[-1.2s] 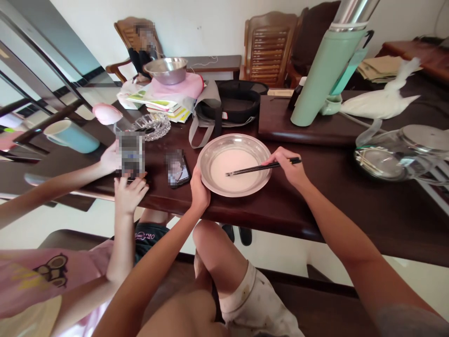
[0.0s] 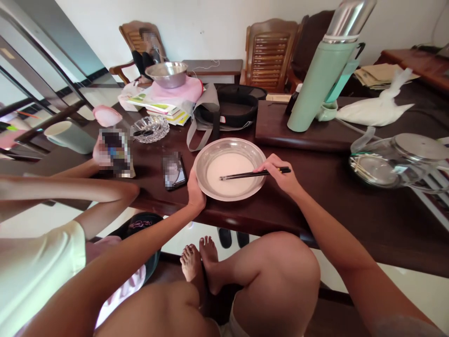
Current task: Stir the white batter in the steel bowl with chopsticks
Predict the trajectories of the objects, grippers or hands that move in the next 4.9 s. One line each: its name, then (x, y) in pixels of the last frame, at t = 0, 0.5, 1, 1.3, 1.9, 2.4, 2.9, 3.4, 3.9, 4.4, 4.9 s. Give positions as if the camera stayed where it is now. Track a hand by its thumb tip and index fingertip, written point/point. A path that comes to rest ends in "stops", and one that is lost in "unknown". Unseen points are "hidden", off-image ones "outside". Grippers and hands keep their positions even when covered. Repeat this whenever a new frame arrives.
pair of black chopsticks: (256, 174) (254, 169) (263, 163) (259, 165) (267, 168) (263, 164) (267, 168) (263, 164) (266, 169) (263, 166) (264, 171)
right hand: (265, 162)/(257, 173) (262, 164)/(256, 172) (273, 156)/(263, 164) (271, 158)/(262, 165) (283, 153)/(270, 163) (274, 155)/(266, 163) (281, 153)/(270, 164) (277, 154)/(267, 163) (281, 152)/(269, 164) (277, 155)/(266, 165) (279, 155)/(268, 166)

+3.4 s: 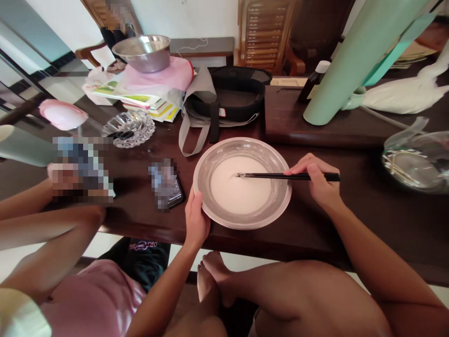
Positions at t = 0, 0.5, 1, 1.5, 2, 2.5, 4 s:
pair of black chopsticks: (288, 176) (293, 184) (287, 179) (290, 186) (288, 176) (288, 186) (283, 184)
left hand: (201, 189)/(205, 176) (202, 189)/(205, 177) (201, 190)/(202, 179) (198, 193)/(198, 188) (193, 183)/(202, 174) (196, 186)/(203, 174) (195, 187)/(202, 175)
right hand: (309, 164)/(293, 174) (317, 162)/(296, 177) (309, 165)/(292, 177) (313, 166)/(296, 179) (308, 165)/(293, 176) (310, 166)/(294, 181) (299, 169)/(289, 177)

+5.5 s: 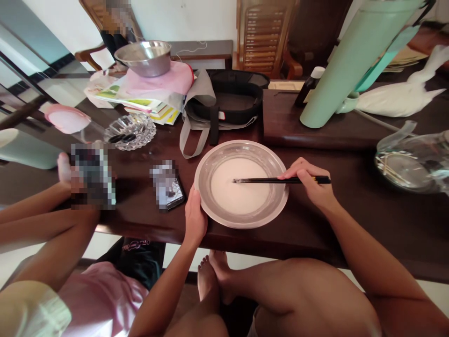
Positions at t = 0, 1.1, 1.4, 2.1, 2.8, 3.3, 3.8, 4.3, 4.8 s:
pair of black chopsticks: (282, 181) (277, 183) (279, 188) (280, 190) (281, 189) (281, 181) (286, 189) (279, 185) (287, 187)

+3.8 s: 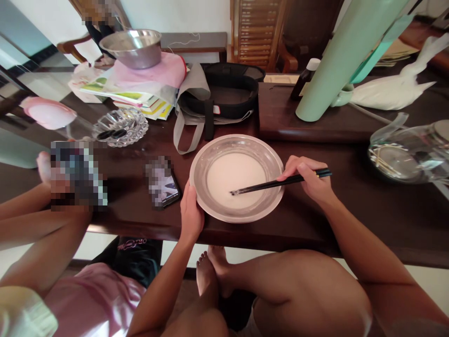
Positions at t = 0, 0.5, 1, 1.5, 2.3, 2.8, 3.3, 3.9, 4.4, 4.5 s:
pair of black chopsticks: (281, 183) (275, 178) (283, 181) (274, 180) (278, 175) (279, 183) (274, 177) (278, 181) (274, 176) (280, 174)
right hand: (296, 165)/(282, 177) (289, 167)/(277, 176) (298, 162)/(284, 175) (289, 169)/(277, 178) (292, 165)/(280, 174) (293, 166)/(281, 179) (288, 169)/(277, 178) (294, 165)/(281, 177) (288, 168)/(277, 176) (294, 163)/(282, 174)

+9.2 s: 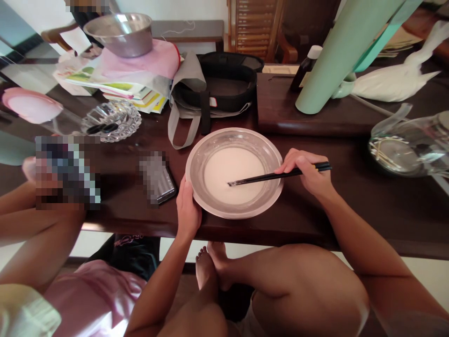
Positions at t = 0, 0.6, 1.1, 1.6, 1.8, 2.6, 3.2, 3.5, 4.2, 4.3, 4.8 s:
right hand: (294, 158)/(282, 174) (293, 158)/(281, 171) (289, 163)/(278, 175) (292, 158)/(281, 170) (288, 162)/(277, 175) (285, 164)/(275, 173) (296, 158)/(282, 173) (299, 155)/(285, 171) (296, 157)/(283, 173) (290, 162)/(279, 176) (293, 158)/(282, 172)

